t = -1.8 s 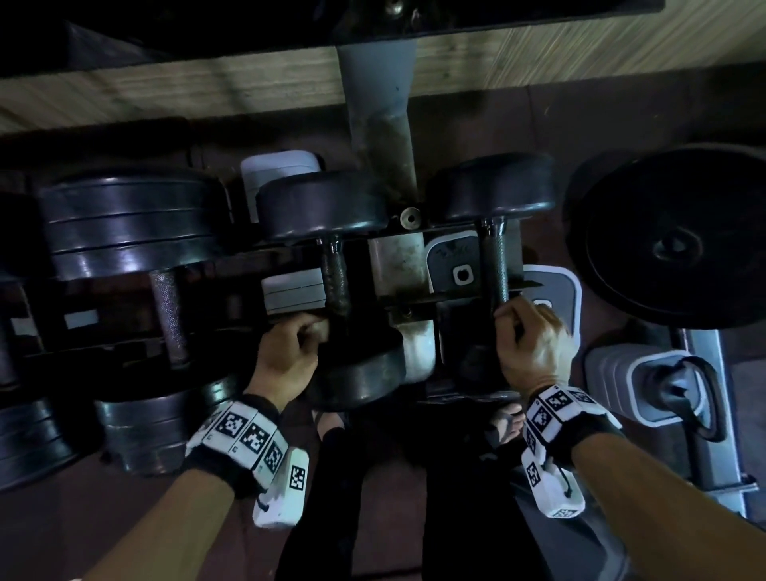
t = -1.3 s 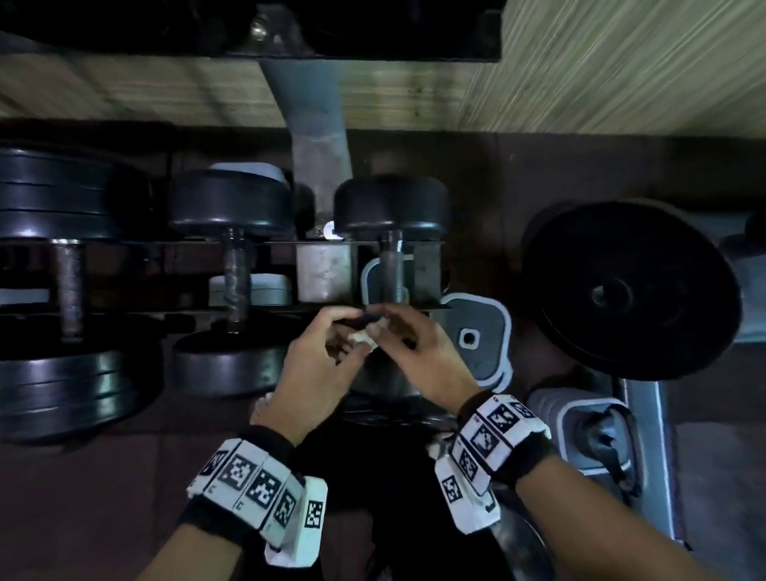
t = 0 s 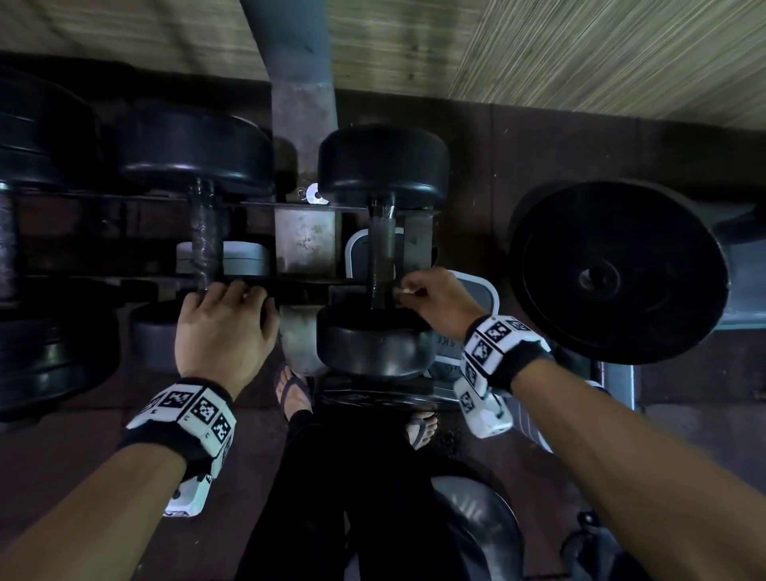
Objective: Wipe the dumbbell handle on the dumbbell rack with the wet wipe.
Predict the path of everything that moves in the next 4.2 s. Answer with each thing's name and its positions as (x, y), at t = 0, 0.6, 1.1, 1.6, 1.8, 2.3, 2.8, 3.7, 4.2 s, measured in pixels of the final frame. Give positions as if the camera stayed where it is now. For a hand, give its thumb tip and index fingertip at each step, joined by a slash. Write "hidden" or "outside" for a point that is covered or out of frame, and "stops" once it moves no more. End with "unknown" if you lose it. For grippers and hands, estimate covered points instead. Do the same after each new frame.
white wet wipe: (401, 291) (390, 297) (383, 302) (395, 302) (400, 301) (406, 299) (401, 302) (388, 304) (357, 286)
left hand: (263, 300)/(247, 314) (264, 298)/(248, 312) (262, 299)/(246, 314) (260, 298)/(244, 317) (261, 298)/(246, 317) (265, 298)/(245, 315) (264, 299)/(246, 314) (369, 311)/(366, 294) (353, 287)/(355, 281)
right hand: (398, 295)/(400, 301) (383, 299)/(379, 298) (382, 303)/(374, 300) (402, 295)/(399, 301) (402, 303)/(394, 300) (404, 296)/(398, 298) (402, 302)/(393, 299) (397, 304)/(389, 295) (412, 286)/(402, 280)

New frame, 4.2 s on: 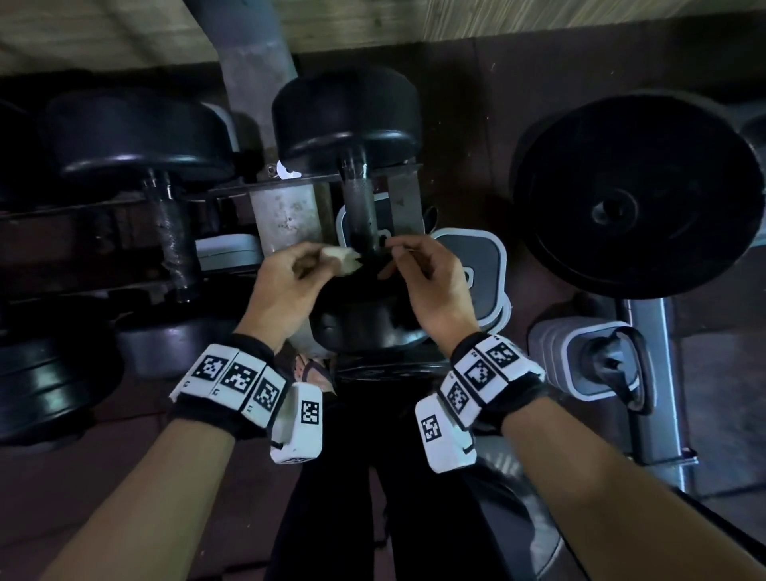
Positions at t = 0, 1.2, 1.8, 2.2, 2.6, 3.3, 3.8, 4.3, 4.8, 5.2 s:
white wet wipe: (341, 259) hidden (346, 272) (375, 264) (367, 233) (354, 178) (350, 176) (345, 174) (362, 175) (375, 175)
left hand: (337, 261)/(338, 254) (348, 269)/(357, 265) (343, 275)/(354, 267) (357, 250)/(353, 252) (326, 258)/(337, 252) (327, 261)/(344, 252) stops
right hand: (400, 249)/(388, 245) (412, 243)/(390, 257) (403, 250)/(385, 257) (384, 263)/(387, 260) (381, 191)/(371, 196) (376, 190)/(362, 176) (383, 180)/(371, 181) (362, 193)/(347, 175) (380, 183)/(368, 188) (386, 173)/(375, 159)

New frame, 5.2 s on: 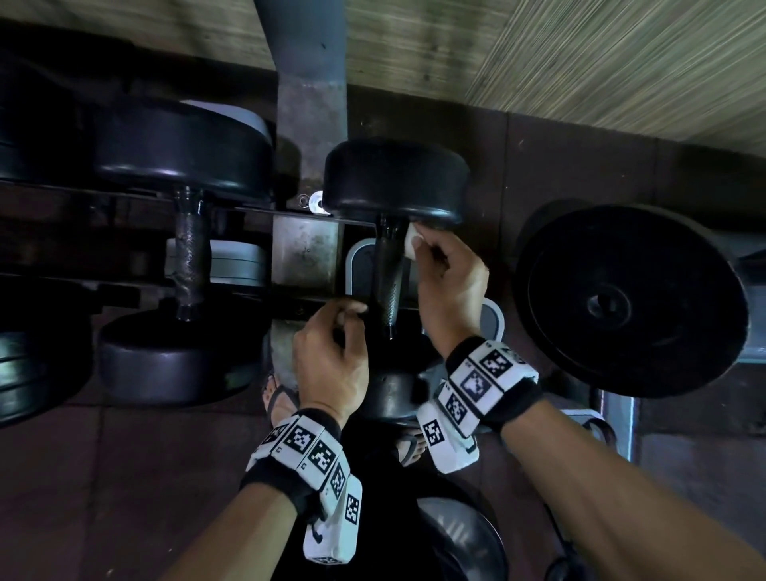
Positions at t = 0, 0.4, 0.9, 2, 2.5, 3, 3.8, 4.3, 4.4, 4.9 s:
white wet wipe: (412, 241) (385, 235) (349, 248) (405, 238) (388, 228) (403, 239) (411, 267) (414, 269) (414, 272) (411, 289)
left hand: (347, 316)/(365, 307) (350, 304)/(362, 296) (350, 244)/(350, 251) (362, 244)/(382, 233) (385, 225)/(391, 213) (360, 242)/(382, 229) (298, 265)/(301, 262) (206, 284)/(201, 281) stops
right hand: (423, 241)/(416, 225) (397, 243)/(387, 229) (413, 303)/(403, 300) (415, 313)/(401, 329) (413, 314)/(400, 323) (413, 315)/(400, 326) (413, 258)/(415, 268) (413, 273)/(401, 275) (410, 262)/(397, 262) (411, 279)/(399, 280)

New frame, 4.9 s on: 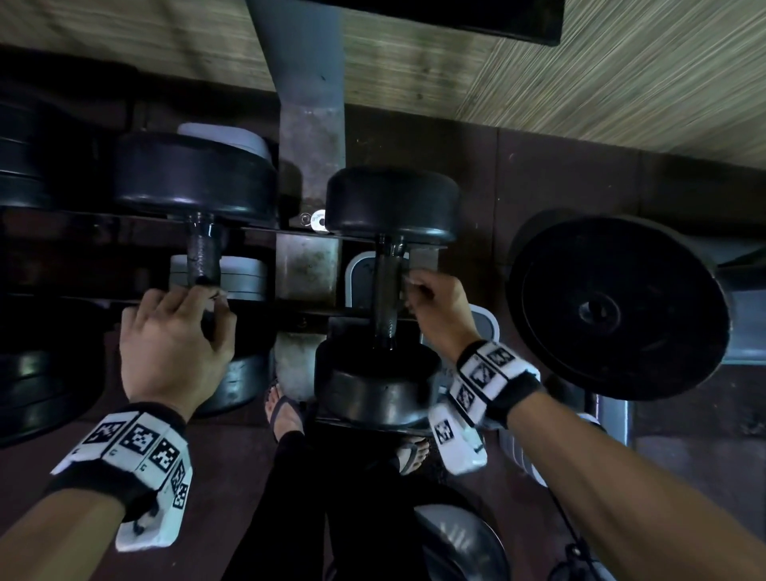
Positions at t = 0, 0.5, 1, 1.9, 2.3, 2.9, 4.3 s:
white wet wipe: (408, 301) (406, 317) (408, 313) (413, 305) (394, 319) (387, 331) (365, 258)
left hand: (216, 305)/(213, 297) (218, 305)/(215, 299) (215, 306)/(213, 300) (213, 305)/(214, 300) (216, 306)/(217, 303) (215, 308)/(218, 303) (356, 267)/(358, 254)
right hand: (409, 292)/(397, 293) (410, 316)/(396, 314) (407, 316)/(389, 317) (420, 300)/(410, 288) (402, 330)/(389, 321) (393, 339)/(375, 329) (427, 309)/(412, 317)

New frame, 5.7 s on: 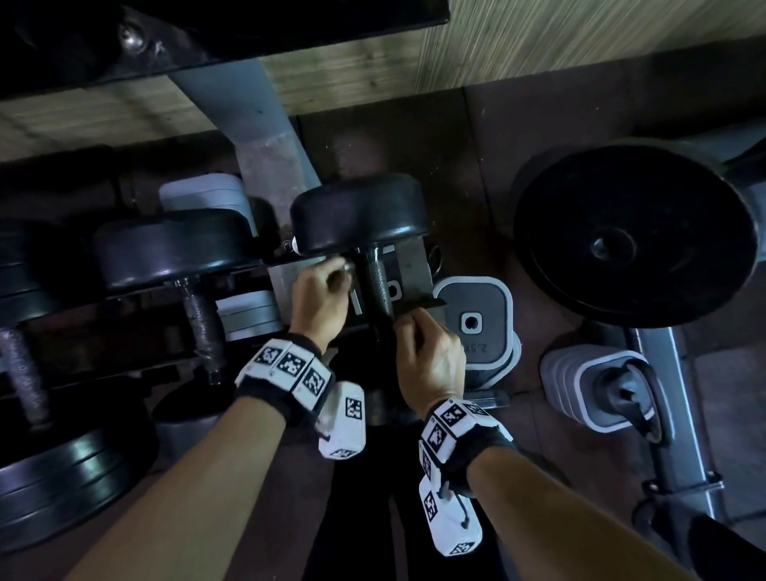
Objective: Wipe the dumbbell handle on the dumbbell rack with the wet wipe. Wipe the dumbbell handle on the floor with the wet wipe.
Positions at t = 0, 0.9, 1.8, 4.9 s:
left hand: (347, 279)/(348, 270) (350, 289)/(357, 273) (362, 321)/(372, 323) unknown

